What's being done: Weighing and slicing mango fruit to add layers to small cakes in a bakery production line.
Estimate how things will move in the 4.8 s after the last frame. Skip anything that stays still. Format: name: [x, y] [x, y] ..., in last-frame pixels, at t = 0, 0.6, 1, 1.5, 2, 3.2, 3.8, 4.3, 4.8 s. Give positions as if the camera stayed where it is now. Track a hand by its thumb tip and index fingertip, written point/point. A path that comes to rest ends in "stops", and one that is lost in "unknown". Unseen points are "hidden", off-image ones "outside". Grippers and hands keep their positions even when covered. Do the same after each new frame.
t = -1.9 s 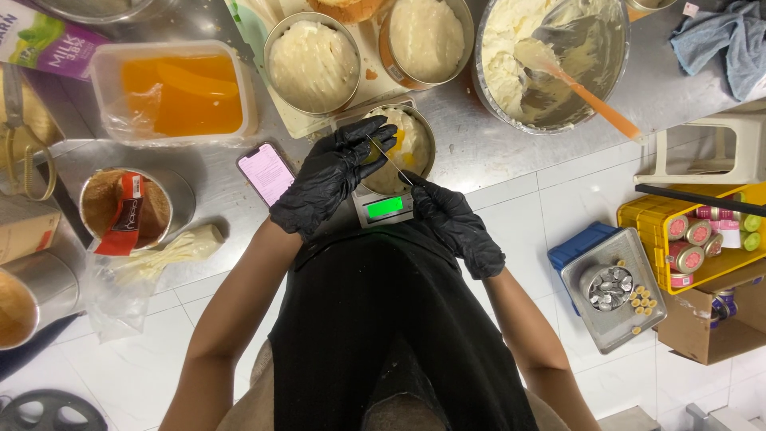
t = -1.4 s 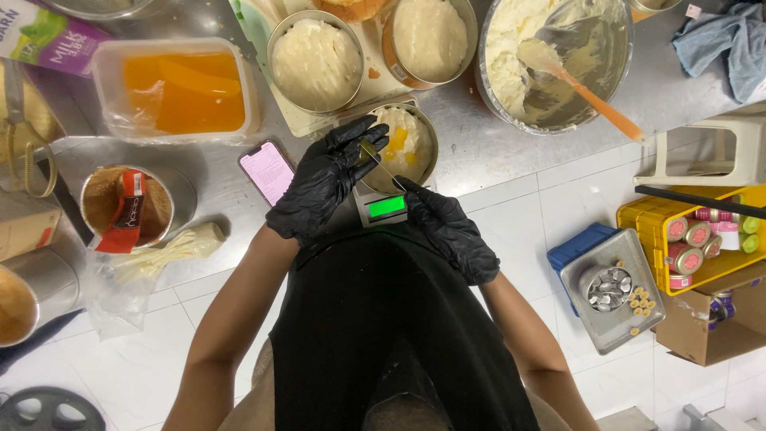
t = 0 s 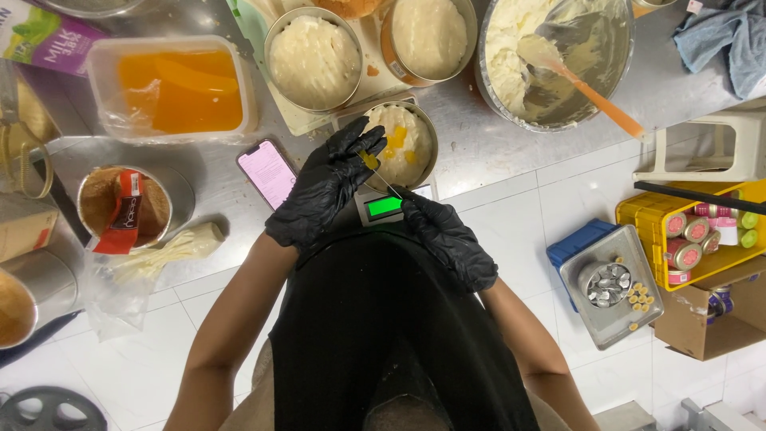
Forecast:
knife with wooden handle: [397, 194] [411, 182] [452, 175] [471, 166] [447, 167] [415, 196] [415, 205] stops
small yellow mango piece: [370, 159] [374, 143] [372, 145] [372, 145] [372, 145] hidden hidden hidden hidden
long yellow mango slice: [199, 78] [199, 78] [199, 78] [199, 78] [203, 79] [361, 204] stops
left hand: [363, 156]/[367, 121] [364, 153]/[365, 94] [371, 170]/[384, 110] [300, 135]/[296, 107] [203, 104]/[191, 68] [381, 178]/[395, 167] [383, 180]/[394, 175] stops
right hand: [410, 216]/[402, 203] [423, 211]/[415, 192] [458, 179]/[430, 176] [481, 173]/[450, 170] [457, 169]/[433, 173] [432, 220]/[420, 188] [431, 228]/[421, 210] [422, 217]/[413, 202] [422, 225]/[418, 206]

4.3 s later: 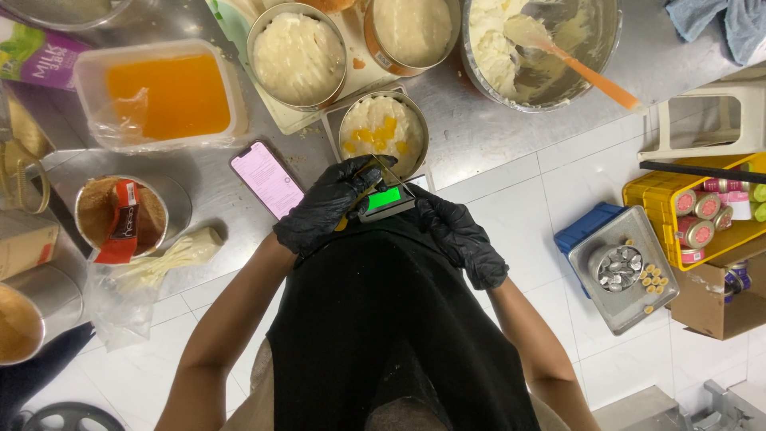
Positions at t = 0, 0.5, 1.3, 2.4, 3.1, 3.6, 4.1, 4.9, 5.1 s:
knife with wooden handle: [410, 194] [407, 195] [410, 199] [404, 202] [410, 201] [413, 207] [414, 206] [418, 212] [432, 208]
long yellow mango slice: [356, 199] [355, 202] [356, 203] [356, 204] [340, 168] [358, 157] [363, 165] [366, 160] [356, 145]
left hand: [375, 171]/[390, 167] [378, 171]/[391, 171] [375, 170]/[388, 171] [377, 172]/[389, 175] [368, 173]/[356, 144] [377, 171]/[361, 128] [385, 192]/[370, 138] [380, 176]/[372, 139] [374, 155]/[363, 125]
right hand: [420, 207]/[410, 192] [421, 215]/[416, 196] [424, 216]/[419, 209] [420, 222]/[413, 206] [424, 227]/[413, 197] [427, 227]/[422, 190] [427, 228]/[420, 191] [430, 231]/[423, 194] [444, 231]/[439, 193]

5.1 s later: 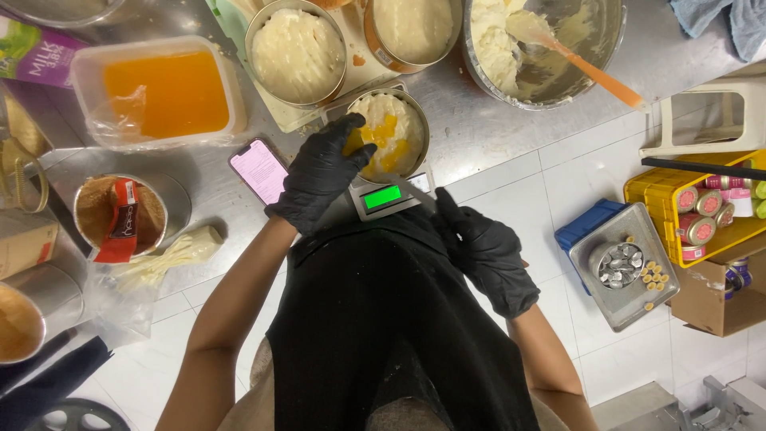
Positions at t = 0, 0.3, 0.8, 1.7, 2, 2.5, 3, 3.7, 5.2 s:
knife with wooden handle: [431, 205] [421, 180] [422, 184] [431, 176] [434, 175] [428, 169] [441, 168] [433, 175] [441, 151]
long yellow mango slice: [354, 141] [362, 175] [370, 179] [380, 163] [380, 161] [385, 162] [392, 119] [380, 157] [384, 111]
left hand: [372, 151]/[361, 121] [371, 148]/[391, 136] [389, 164]/[404, 141] [394, 139]/[408, 127] [390, 135]/[401, 122] [393, 137]/[404, 131] [415, 129]/[404, 98] [388, 127]/[400, 119] [401, 119]/[399, 95]
right hand: [444, 228]/[438, 189] [440, 204]/[429, 179] [433, 198]/[421, 176] [438, 190]/[428, 167] [443, 187]/[428, 174] [434, 180]/[426, 162] [444, 189]/[446, 160] [441, 188]/[429, 171] [437, 168]/[443, 132]

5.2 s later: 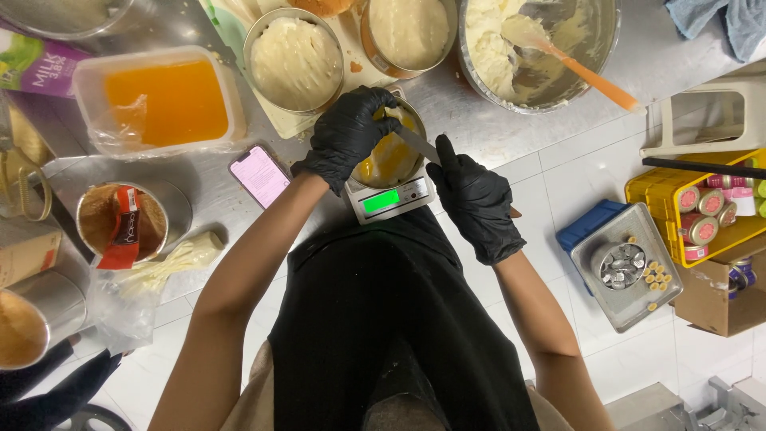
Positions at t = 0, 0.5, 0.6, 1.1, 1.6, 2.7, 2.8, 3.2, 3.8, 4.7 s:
knife with wooden handle: [436, 156] [457, 158] [444, 161] [415, 174] [416, 178] [427, 189] [429, 181] [445, 176] [441, 174] [421, 169]
long yellow mango slice: [378, 117] [355, 135] [361, 145] [363, 163] [363, 162] [338, 166] [346, 136] [359, 128] [353, 144] [368, 165]
left hand: [396, 125]/[393, 102] [379, 101]/[377, 87] [365, 106]/[380, 99] [376, 133]/[390, 119] [373, 134]/[384, 120] [372, 154]/[379, 141] [373, 147]/[382, 132] [362, 134]/[368, 111] [373, 124]/[369, 91] [384, 142]/[389, 121]
right hand: [432, 172]/[437, 137] [456, 176]/[461, 146] [458, 186]/[447, 158] [428, 190]/[421, 168] [431, 198]/[422, 174] [445, 189]/[435, 199] [442, 200]/[453, 212] [459, 173]/[445, 199] [456, 179]/[446, 197] [440, 192]/[425, 165]

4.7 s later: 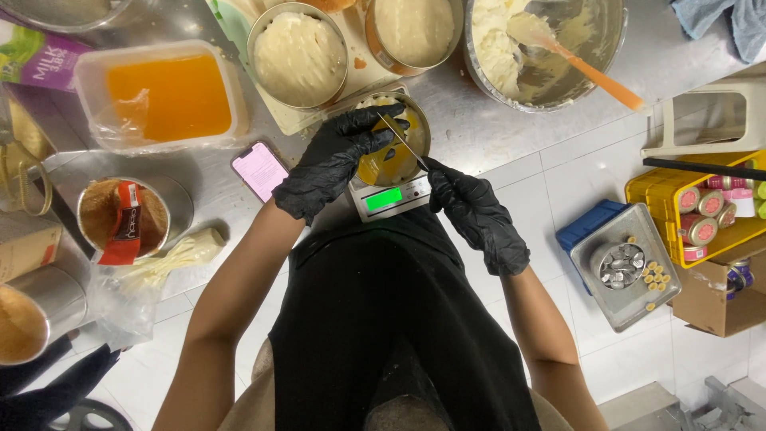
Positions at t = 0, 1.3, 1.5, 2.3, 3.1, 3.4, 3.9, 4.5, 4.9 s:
knife with wooden handle: [425, 166] [440, 175] [433, 175] [440, 169] [462, 168] [436, 170] [424, 176] [429, 185] [432, 195]
long yellow mango slice: [372, 162] [366, 162] [370, 153] [385, 139] [398, 131] [381, 156] [370, 169] [364, 177] [355, 185]
left hand: [388, 138]/[394, 117] [391, 150]/[400, 142] [391, 157]/[398, 150] [401, 149]/[401, 140] [412, 144]/[419, 117] [393, 139]/[404, 115] [388, 140]/[402, 124] [381, 162]/[400, 136] [384, 169]/[396, 156]
right hand: [444, 189]/[429, 163] [454, 185]/[435, 189] [450, 197]/[434, 177] [455, 195]/[443, 170] [469, 176]/[449, 169] [454, 184]/[440, 173] [436, 192]/[425, 182] [445, 199]/[432, 200] [450, 209]/[444, 196]

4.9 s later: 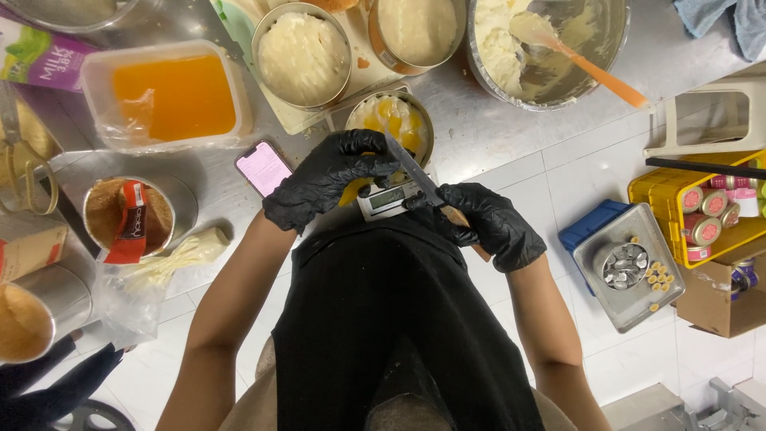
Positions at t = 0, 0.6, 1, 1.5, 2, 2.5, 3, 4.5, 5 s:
knife with wooden handle: [432, 194] [409, 183] [402, 180] [415, 184] [445, 174] [439, 183] [420, 186] [409, 193] [415, 206]
long yellow mango slice: [356, 184] [362, 184] [358, 180] [347, 160] [347, 176] [372, 154] [371, 164] [369, 190] [352, 171]
left hand: [384, 168]/[396, 155] [372, 139]/[390, 126] [370, 144]/[377, 131] [370, 161]/[368, 134] [366, 147]/[369, 124] [372, 137]/[387, 124] [384, 161]/[391, 128] [375, 160]/[387, 151] [375, 172]/[372, 158]
right hand: [450, 208]/[444, 195] [426, 204]/[419, 192] [407, 195]/[397, 173] [430, 194]/[422, 192] [444, 191]/[426, 176] [453, 196]/[430, 196] [441, 214]/[428, 184] [420, 224]/[411, 192] [436, 230]/[436, 216]

